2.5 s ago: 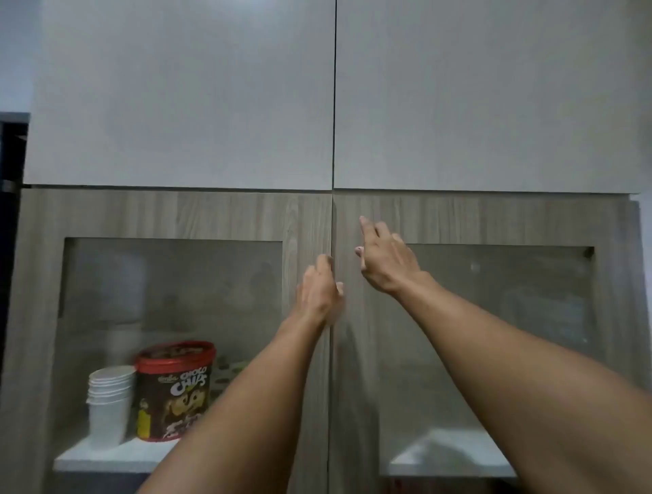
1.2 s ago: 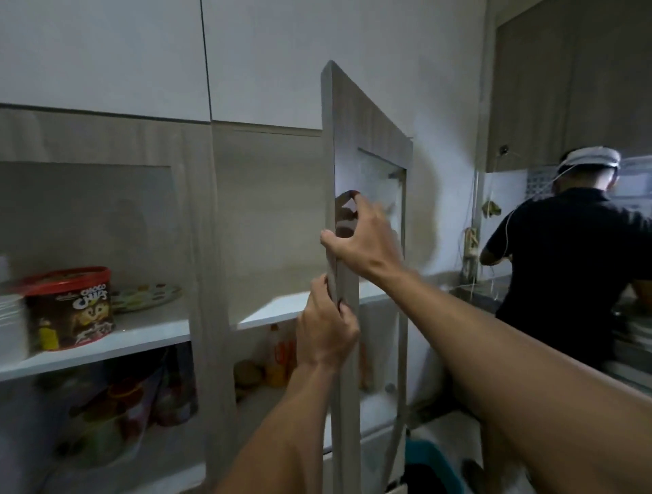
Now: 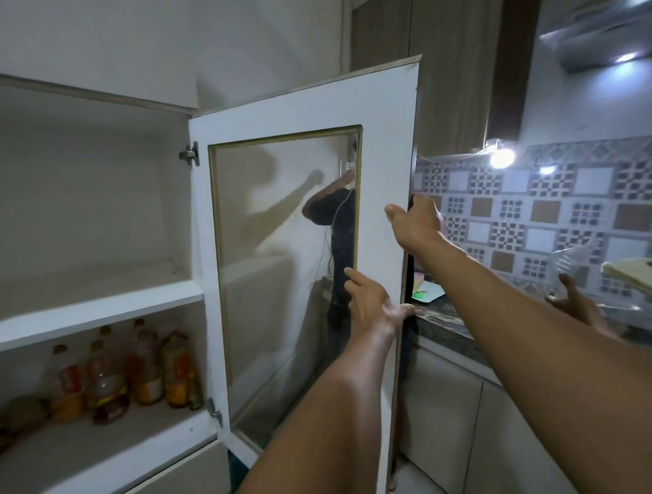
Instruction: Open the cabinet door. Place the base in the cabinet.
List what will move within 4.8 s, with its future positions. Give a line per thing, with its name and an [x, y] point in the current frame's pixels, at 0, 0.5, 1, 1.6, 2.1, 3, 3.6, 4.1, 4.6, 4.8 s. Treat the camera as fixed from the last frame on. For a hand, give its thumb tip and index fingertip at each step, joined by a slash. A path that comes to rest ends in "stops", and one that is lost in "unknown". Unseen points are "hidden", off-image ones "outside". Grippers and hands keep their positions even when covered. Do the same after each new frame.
glass-paneled cabinet door: [301, 295] [286, 321] stops
left hand: [413, 303]/[345, 266] [234, 302]/[203, 273] outside unknown
right hand: [390, 203]/[400, 204] [248, 241]/[264, 213] outside outside outside outside outside outside outside outside

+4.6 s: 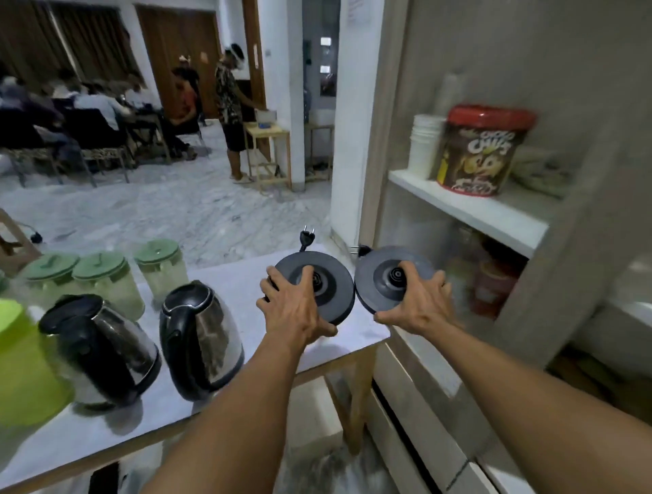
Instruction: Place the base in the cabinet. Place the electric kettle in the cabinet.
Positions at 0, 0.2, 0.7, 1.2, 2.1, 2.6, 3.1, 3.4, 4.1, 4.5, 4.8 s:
round black kettle base: [313, 285] [344, 245] [621, 282] outside outside outside outside stops
round black kettle base: [394, 279] [446, 250] outside hidden outside outside outside stops
steel electric kettle with black lid: [100, 351] [100, 351] [100, 351] [100, 351] [100, 351] [100, 351] [100, 351] [100, 351] [91, 351] [101, 348] [114, 315]
steel electric kettle with silver-rimmed lid: [201, 339] [201, 339] [201, 339] [201, 339] [201, 339] [201, 339] [201, 339] [201, 339] [195, 337] [206, 327] [212, 309]
left hand: [339, 330]/[309, 274] [366, 299]/[342, 230] [628, 400]/[626, 254] outside outside outside outside [297, 338]/[281, 268] [70, 356]/[45, 373] [107, 359]/[108, 359] [87, 323]/[89, 329]
right hand: [375, 315]/[399, 271] [410, 289]/[456, 243] outside unknown

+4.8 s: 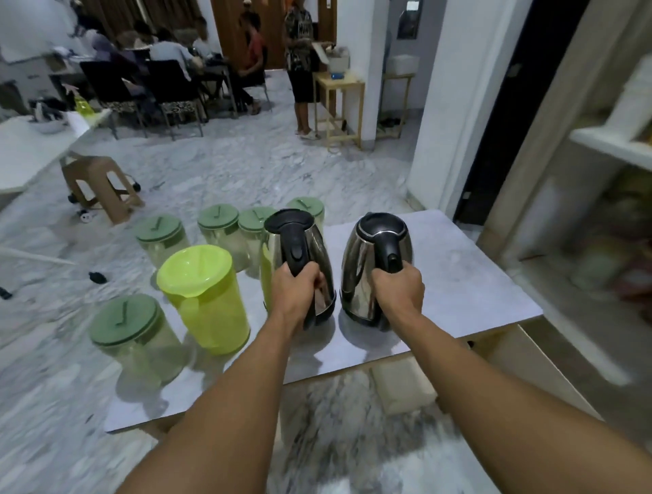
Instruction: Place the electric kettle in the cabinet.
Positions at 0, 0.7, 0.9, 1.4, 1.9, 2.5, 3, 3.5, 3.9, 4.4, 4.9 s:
steel electric kettle with black lid: [298, 265] outside hidden hidden hidden hidden hidden hidden hidden hidden hidden
left hand: [316, 273]/[322, 278] outside unknown

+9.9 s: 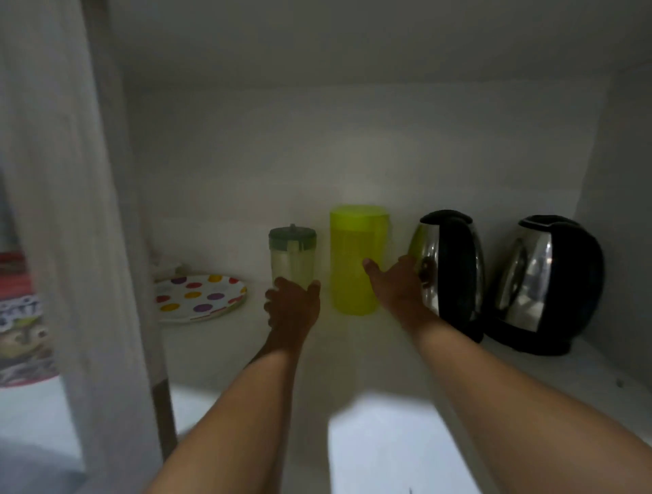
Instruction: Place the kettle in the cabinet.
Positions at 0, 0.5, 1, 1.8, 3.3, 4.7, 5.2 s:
clear pitcher with green lid: hidden hidden hidden hidden hidden [471, 373] [323, 297]
clear pitcher with green lid: hidden hidden hidden hidden hidden [607, 380] [414, 305]
left hand: [316, 281]/[279, 286] [347, 484]/[267, 380] unknown
right hand: [366, 261]/[404, 261] [395, 441]/[423, 356] unknown

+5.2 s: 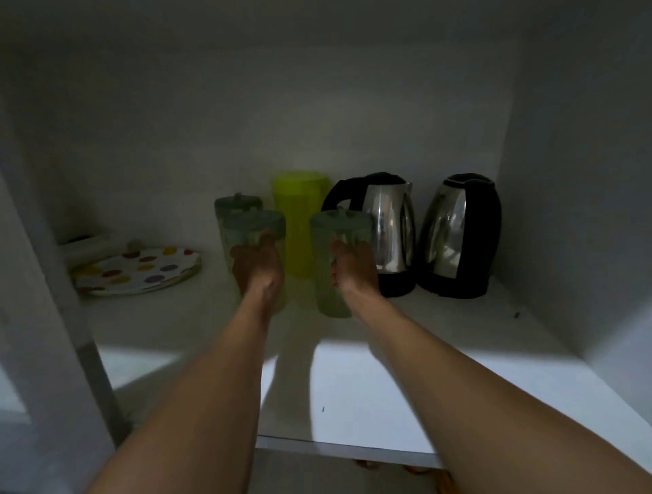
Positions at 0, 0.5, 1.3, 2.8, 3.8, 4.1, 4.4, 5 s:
left hand: [261, 232]/[244, 249] [264, 219]/[250, 247] [158, 416]/[117, 424] unknown
right hand: [330, 239]/[337, 246] [319, 231]/[327, 237] [312, 405]/[344, 368] unknown

